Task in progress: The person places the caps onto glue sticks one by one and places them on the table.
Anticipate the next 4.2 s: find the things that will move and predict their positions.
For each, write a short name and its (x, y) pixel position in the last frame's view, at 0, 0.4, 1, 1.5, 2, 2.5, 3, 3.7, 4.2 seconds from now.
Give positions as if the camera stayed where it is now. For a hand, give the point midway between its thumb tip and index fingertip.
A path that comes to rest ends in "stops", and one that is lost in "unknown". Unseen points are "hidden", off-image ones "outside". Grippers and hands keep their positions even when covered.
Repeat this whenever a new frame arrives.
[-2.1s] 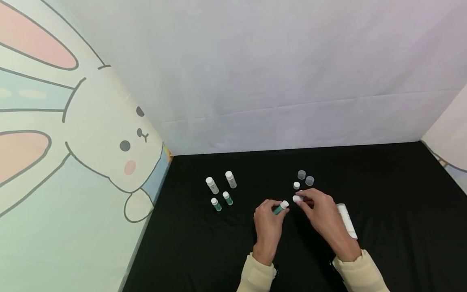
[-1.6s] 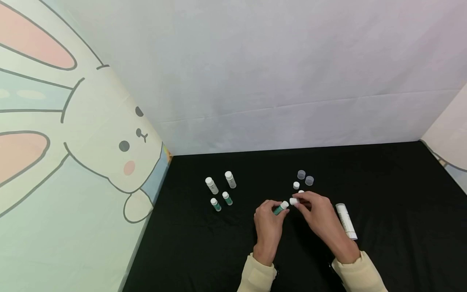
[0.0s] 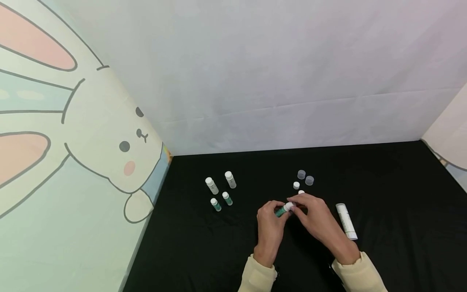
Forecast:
green glue stick: (281, 212) (282, 212) (283, 213) (284, 213) (287, 214) (287, 215) (289, 214) (297, 216) (305, 218)
white glue stick cap: (289, 206) (289, 206) (290, 207) (290, 208) (293, 210) (293, 210) (295, 209) (303, 210) (312, 210)
left hand: (291, 211) (292, 212) (293, 212) (295, 212) (297, 214) (297, 215) (298, 214) (307, 216) (315, 218)
right hand: (291, 206) (292, 207) (292, 208) (292, 209) (294, 211) (294, 212) (295, 211) (304, 211) (313, 210)

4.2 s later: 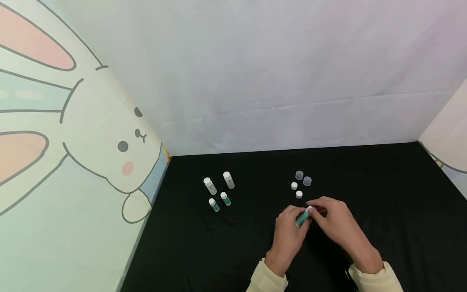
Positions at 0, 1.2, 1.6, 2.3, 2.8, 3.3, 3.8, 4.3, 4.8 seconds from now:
green glue stick: (303, 218) (327, 219) (338, 223) (353, 226) (362, 230) (369, 232) (368, 228) (365, 226) (361, 225)
white glue stick cap: (309, 210) (332, 209) (341, 211) (353, 213) (363, 215) (367, 217) (367, 216) (362, 216) (358, 215)
left hand: (313, 218) (333, 223) (343, 228) (359, 232) (369, 236) (374, 239) (376, 248) stops
right hand: (310, 211) (334, 208) (342, 209) (356, 212) (367, 213) (371, 215) (371, 217) unknown

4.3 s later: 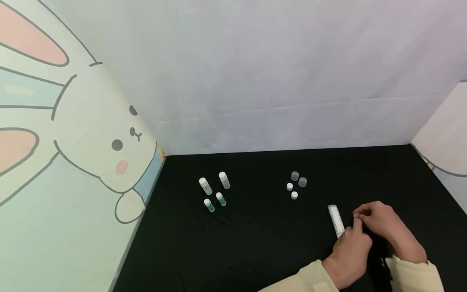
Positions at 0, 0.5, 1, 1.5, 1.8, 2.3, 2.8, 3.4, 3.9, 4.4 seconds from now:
left hand: (370, 253) (369, 252) (369, 253) (371, 254) (370, 253) (357, 242) (342, 230) (327, 222) (316, 217) (300, 211)

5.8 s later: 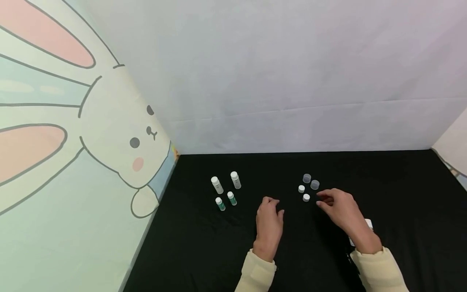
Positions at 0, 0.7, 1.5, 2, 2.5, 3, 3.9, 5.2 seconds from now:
green glue stick: (232, 199) (232, 199) (232, 199) (232, 199) (232, 199) (232, 199) (232, 199) (243, 202)
left hand: (282, 208) (269, 207) (257, 206) (250, 205) (245, 205) (242, 205) (240, 202) (249, 204)

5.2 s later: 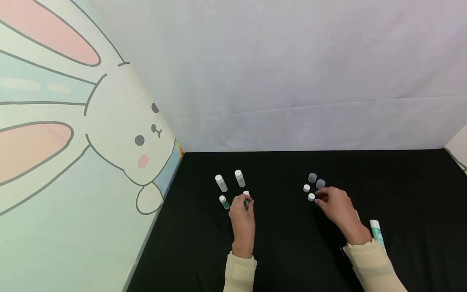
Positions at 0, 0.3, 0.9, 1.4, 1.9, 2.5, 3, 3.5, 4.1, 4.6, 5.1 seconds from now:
green glue stick: (247, 201) (250, 202) (254, 202) (258, 203) (261, 204) (266, 203) (270, 204) (274, 206) (278, 206) (281, 206) (286, 206)
white glue stick cap: (312, 197) (312, 197) (311, 197) (311, 197) (311, 197) (309, 196) (306, 196) (303, 197) stops
left hand: (253, 203) (256, 204) (259, 202) (262, 202) (266, 203) (270, 203) (275, 204) (279, 206) (283, 207) (287, 208) (292, 207)
right hand: (319, 200) (317, 200) (313, 198) (313, 199) (314, 198) (311, 197) (309, 198) (306, 198) stops

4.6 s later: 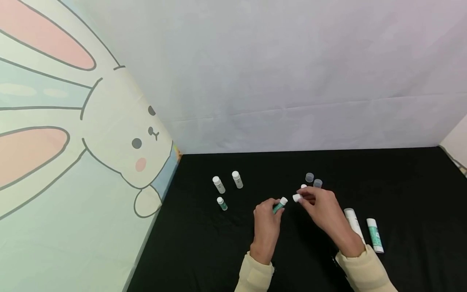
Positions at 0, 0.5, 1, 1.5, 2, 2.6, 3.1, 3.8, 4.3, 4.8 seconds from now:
green glue stick: (279, 207) (283, 207) (285, 207) (285, 208) (287, 208) (288, 208) (288, 209) (290, 211) stops
white glue stick cap: (297, 197) (297, 198) (297, 198) (296, 199) (295, 200) (296, 202) (296, 204) (298, 207) stops
left hand: (284, 208) (289, 207) (291, 207) (293, 208) (294, 209) (295, 208) (296, 210) (298, 213) stops
right hand: (301, 199) (302, 199) (301, 199) (301, 200) (300, 200) (300, 203) (299, 204) (300, 207) stops

